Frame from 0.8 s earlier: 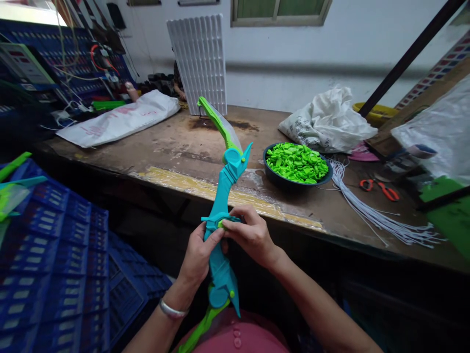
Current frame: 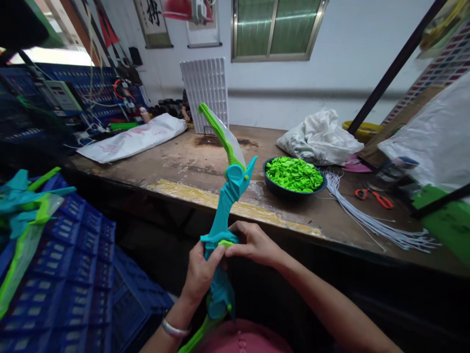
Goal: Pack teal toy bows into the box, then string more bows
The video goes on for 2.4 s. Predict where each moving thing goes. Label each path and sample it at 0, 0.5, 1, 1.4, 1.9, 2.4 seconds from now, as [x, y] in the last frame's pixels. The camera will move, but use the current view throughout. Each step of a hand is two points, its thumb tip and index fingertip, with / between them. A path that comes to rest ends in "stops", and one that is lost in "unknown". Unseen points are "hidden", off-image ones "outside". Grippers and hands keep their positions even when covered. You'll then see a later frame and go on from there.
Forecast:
teal toy bow with green limbs: [219, 240] [212, 255] [211, 247] [210, 245] [213, 255] [205, 169]
small green plastic cap: [225, 243] [220, 258] [218, 250] [217, 247] [218, 259] [208, 168]
left hand: [223, 244]/[222, 248] [219, 259]/[217, 252] [217, 252]/[215, 248] [215, 249]/[214, 245] [218, 257]/[216, 259] [209, 166]/[205, 173]
right hand: [222, 257]/[227, 240] [217, 276]/[216, 245] [215, 262]/[217, 239] [214, 257]/[215, 237] [215, 268]/[223, 252] [231, 160]/[230, 170]

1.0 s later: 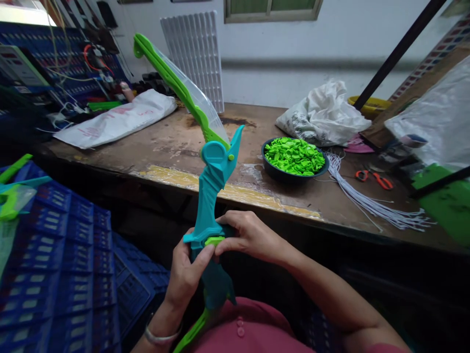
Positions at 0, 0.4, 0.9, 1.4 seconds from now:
teal toy bow with green limbs: [206, 237] [206, 235] [209, 244] [198, 152]
small green plastic cap: [214, 240] [213, 237] [215, 248] [201, 151]
left hand: [213, 242]/[212, 237] [211, 239]/[210, 233] [214, 247]/[213, 247] [202, 148]/[199, 156]
right hand: [211, 255]/[213, 228] [209, 249]/[211, 226] [211, 260]/[220, 240] [226, 141]/[226, 153]

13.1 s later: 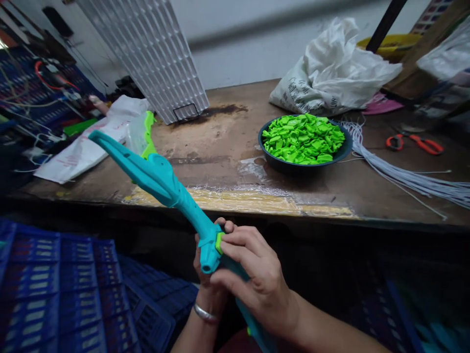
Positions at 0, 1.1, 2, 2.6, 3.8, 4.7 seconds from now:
teal toy bow with green limbs: [211, 245] [245, 246] [311, 249] [338, 340] [287, 287] [231, 250]
small green plastic cap: hidden [239, 255] [316, 260] hidden hidden hidden
small green plastic cap: [220, 242] hidden hidden [340, 324] [289, 290] [235, 265]
left hand: [197, 233]/[219, 223] [229, 238]/[236, 224] [317, 264]/[310, 226] [325, 344]/[355, 341] [289, 293]/[285, 281] [195, 242]/[227, 233]
right hand: [212, 279]/[215, 249] [246, 267]/[268, 260] [324, 272]/[320, 264] [354, 337]/[327, 313] [437, 207]/[440, 208] [398, 264]/[388, 252]

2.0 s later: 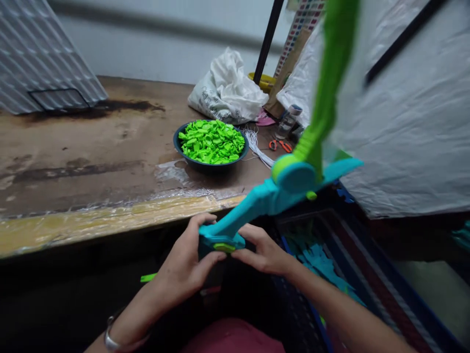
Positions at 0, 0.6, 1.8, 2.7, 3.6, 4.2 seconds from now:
teal toy bow with green limbs: [222, 238] [242, 307] [215, 282] [136, 278] [175, 289] [183, 284]
small green plastic cap: hidden [242, 292] [214, 285] [112, 301] [169, 289] [184, 286]
white bow string: hidden hidden hidden [255, 193] [223, 265] [218, 273]
left hand: [224, 250]/[216, 219] [233, 317]/[249, 299] [215, 288]/[213, 277] [44, 300]/[117, 261] [146, 295]/[180, 282] [208, 291]/[212, 284]
right hand: [230, 255]/[229, 248] [251, 296]/[235, 289] [291, 184]/[293, 184] [271, 226]/[268, 220] [226, 287]/[210, 284] outside

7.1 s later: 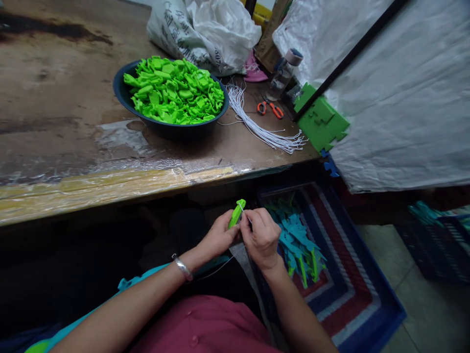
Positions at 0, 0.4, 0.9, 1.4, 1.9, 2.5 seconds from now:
teal toy bow with green limbs: [132, 286] [138, 293] [123, 315] [97, 350] outside outside
white bow string: [228, 261] [234, 206] [197, 234] [105, 304] hidden hidden
left hand: [244, 223]/[243, 222] [239, 236]/[241, 218] unknown

